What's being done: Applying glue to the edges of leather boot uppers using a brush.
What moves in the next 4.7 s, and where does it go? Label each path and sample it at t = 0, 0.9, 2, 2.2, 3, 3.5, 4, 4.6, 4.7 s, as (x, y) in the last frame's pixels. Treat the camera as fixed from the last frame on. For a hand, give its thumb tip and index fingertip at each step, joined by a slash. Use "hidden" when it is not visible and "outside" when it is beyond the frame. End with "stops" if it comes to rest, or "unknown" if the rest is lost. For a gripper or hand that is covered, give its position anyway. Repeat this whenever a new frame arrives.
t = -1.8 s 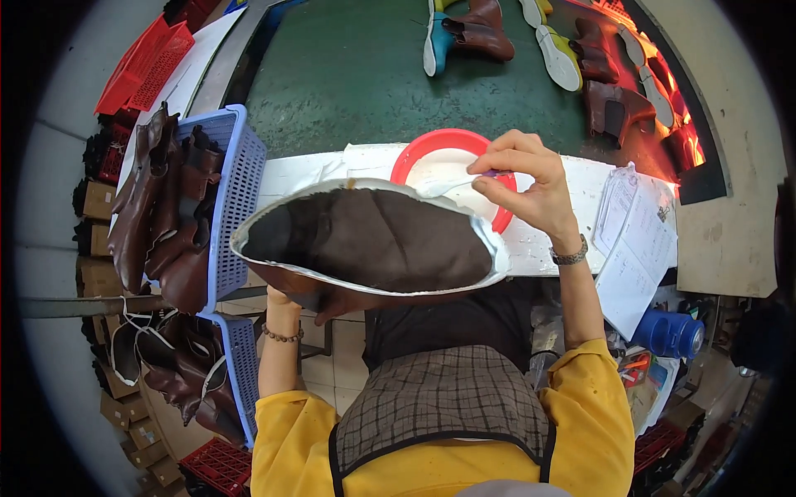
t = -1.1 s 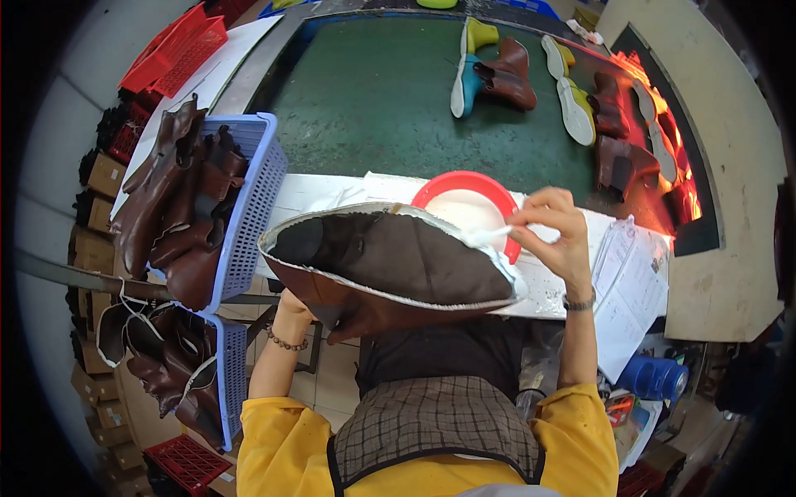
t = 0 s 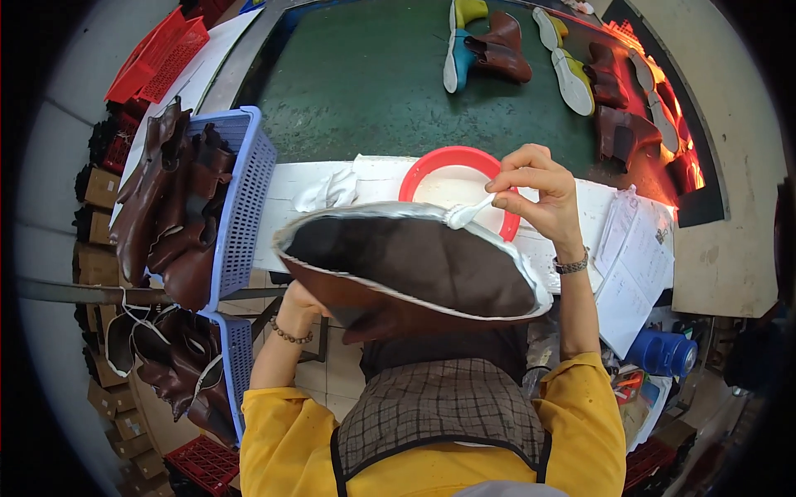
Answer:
white and purple toothbrush: (485, 204) (576, 165) (571, 163) (546, 160) (501, 204) (467, 194) (461, 207) (507, 208) (513, 212)
brown leather boot upper: (410, 267) (517, 92) (526, 98) stops
brown leather boot upper: hidden hidden (191, 153) (315, 186) (310, 211) (368, 260) (353, 239) (324, 188) (331, 194)
left hand: (342, 299)/(369, 257) (474, 119)/(473, 122) (155, 201)/(157, 170) (276, 207)/(294, 193) (325, 201)/(270, 166) (359, 238)/(362, 219) (341, 218)/(342, 198) (334, 222)/(291, 154) (339, 248)/(306, 173)
right hand: (492, 208)/(494, 192) (573, 172)/(568, 173) (575, 166)/(563, 168) (557, 166)/(548, 173) (513, 209)/(512, 199) (485, 197)/(478, 181) (471, 214)/(466, 202) (520, 212)/(519, 207) (524, 215)/(524, 209)

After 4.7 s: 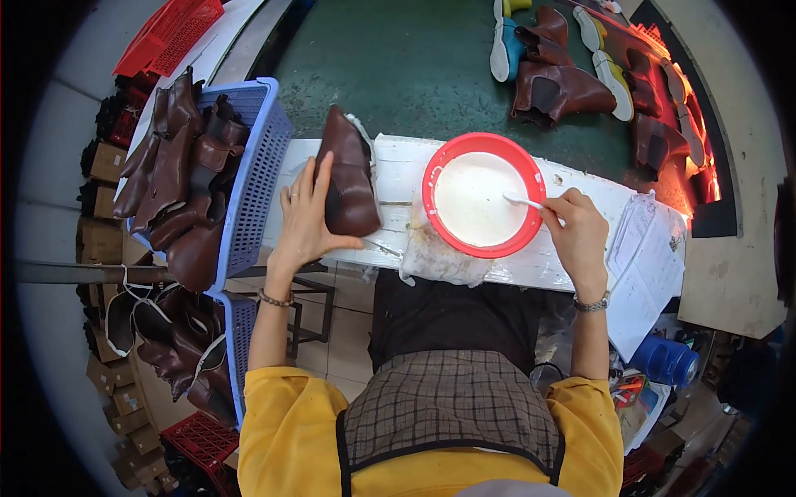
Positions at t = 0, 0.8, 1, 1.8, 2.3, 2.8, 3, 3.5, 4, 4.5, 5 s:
white and purple toothbrush: (535, 205) (515, 183) (525, 147) (510, 216) (524, 195) (502, 192) (537, 219) (503, 204) (471, 201) (553, 197) (574, 148)
brown leather boot upper: (347, 174) (410, 182) (433, 213) (401, 125) (365, 150) (375, 227) (373, 219) (438, 275) (465, 288) (390, 189) (455, 40)
left hand: (353, 231)/(322, 152) (367, 263)/(354, 197) (372, 283)/(380, 237) (400, 222)/(335, 177) (351, 205)/(305, 146) (337, 289)/(347, 230) (320, 287)/(320, 199) (360, 306)/(400, 250) (383, 306)/(426, 274) (321, 258)/(355, 194) (440, 65)/(435, 28)
right hand: (545, 209)/(546, 203) (524, 193)/(525, 183) (534, 160)/(537, 149) (517, 223)/(522, 206) (535, 203)/(538, 198) (526, 199)/(526, 183) (545, 219)/(550, 207) (523, 206)/(523, 191) (492, 204)/(490, 186) (549, 203)/(551, 192) (568, 161)/(564, 161)

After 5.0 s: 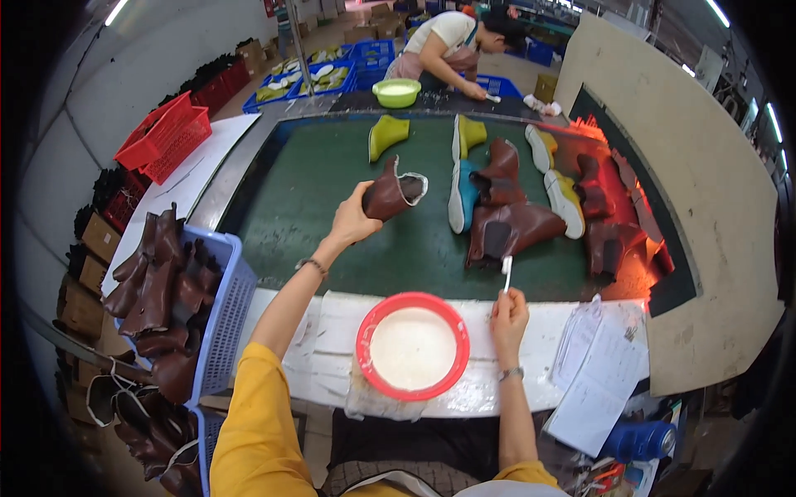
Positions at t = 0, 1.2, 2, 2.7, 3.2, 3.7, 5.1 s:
white and purple toothbrush: (507, 280) (507, 271) (508, 272) (459, 322) (455, 350) (422, 344) (421, 367)
brown leather boot upper: (393, 193) (416, 173) stops
brown leather boot upper: hidden (107, 392) hidden (288, 340) (297, 344) (326, 390) (316, 324)
left hand: (378, 223)/(374, 185) (102, 404)/(97, 423) unknown
right hand: (503, 293)/(499, 294) (503, 277)/(498, 289) (510, 280)/(504, 276) (480, 331)/(476, 321) (467, 356)/(468, 346) (437, 350)/(432, 339) (433, 373)/(432, 361)

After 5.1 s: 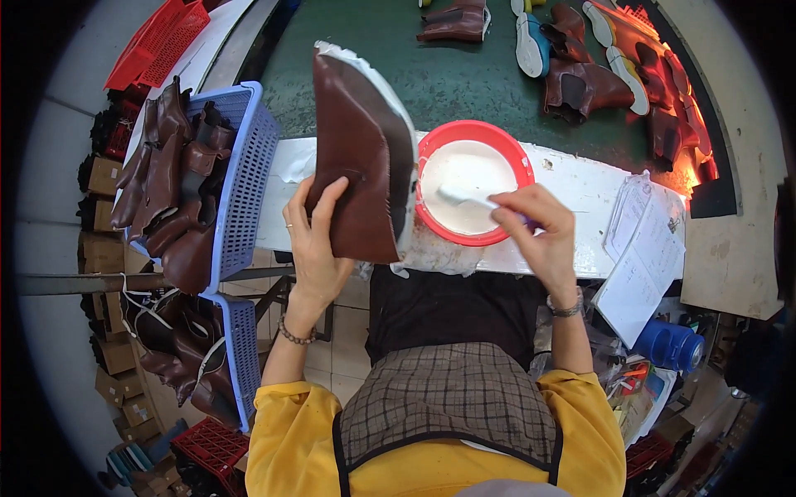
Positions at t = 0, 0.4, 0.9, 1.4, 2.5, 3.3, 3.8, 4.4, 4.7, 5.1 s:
white and purple toothbrush: (488, 205) (524, 155) (485, 225) (515, 186) (492, 178) (564, 161) (545, 188) (551, 188) stops
brown leather boot upper: (361, 155) (428, 180) (385, 123) (352, 174) (414, 251) (386, 153) (469, 75) (473, 68) stops
left hand: (352, 229)/(341, 181) (392, 261)/(380, 216) (387, 188)/(351, 143) (306, 243)/(301, 225) (339, 283)/(354, 260) (318, 234)/(351, 199) (400, 107)/(400, 94) (344, 272)/(342, 263) (375, 266)/(374, 265) (375, 261)/(376, 267)
right hand: (501, 213)/(500, 199) (526, 169)/(529, 155) (499, 230)/(502, 213) (523, 190)/(528, 183) (512, 183)/(508, 168) (559, 154)/(556, 160) (550, 201)/(557, 203) (501, 322)/(507, 322) (497, 310)/(498, 304) (510, 332)/(509, 323)

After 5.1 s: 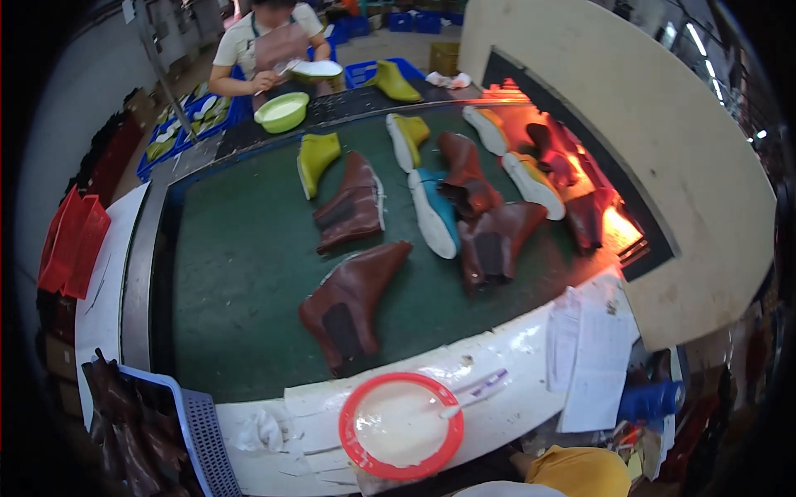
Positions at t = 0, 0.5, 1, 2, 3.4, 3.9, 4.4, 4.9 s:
left hand: (346, 460)/(350, 463) (356, 454)/(362, 460) (329, 465)/(332, 467) (356, 484)/outside (405, 490)/outside (279, 449)/(315, 478) outside/(510, 475) (505, 483)/(483, 455)
right hand: (498, 449)/(493, 442) (506, 434)/(501, 430) (499, 400)/(491, 398) (471, 482)/(476, 474) outside (402, 491)/(404, 487) (478, 484)/(456, 459) (484, 449)/(440, 451)

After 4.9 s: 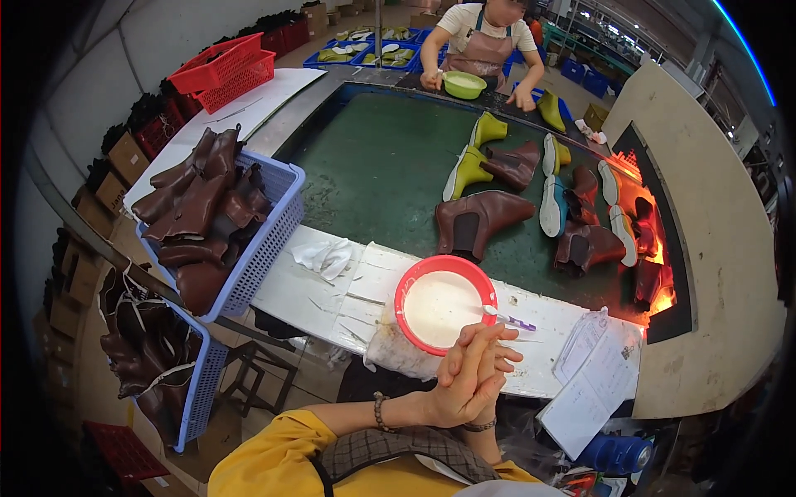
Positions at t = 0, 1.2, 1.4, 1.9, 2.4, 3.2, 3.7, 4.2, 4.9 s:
left hand: (498, 382)/(503, 327) (459, 367)/(486, 259) (510, 394)/(537, 328) (510, 350)/(509, 285) (484, 310)/(499, 280) (532, 325)/(533, 316) (576, 281)/(580, 264) (560, 367)/(587, 336) (380, 301)/(389, 281)
right hand: (499, 338)/(465, 324) (476, 295)/(489, 267) (507, 305)/(498, 285) (533, 300)/(507, 295) (474, 310)/(517, 276) (521, 318)/(585, 316) (507, 332)/(579, 289) (613, 335)/(584, 286) (604, 326)/(587, 314)

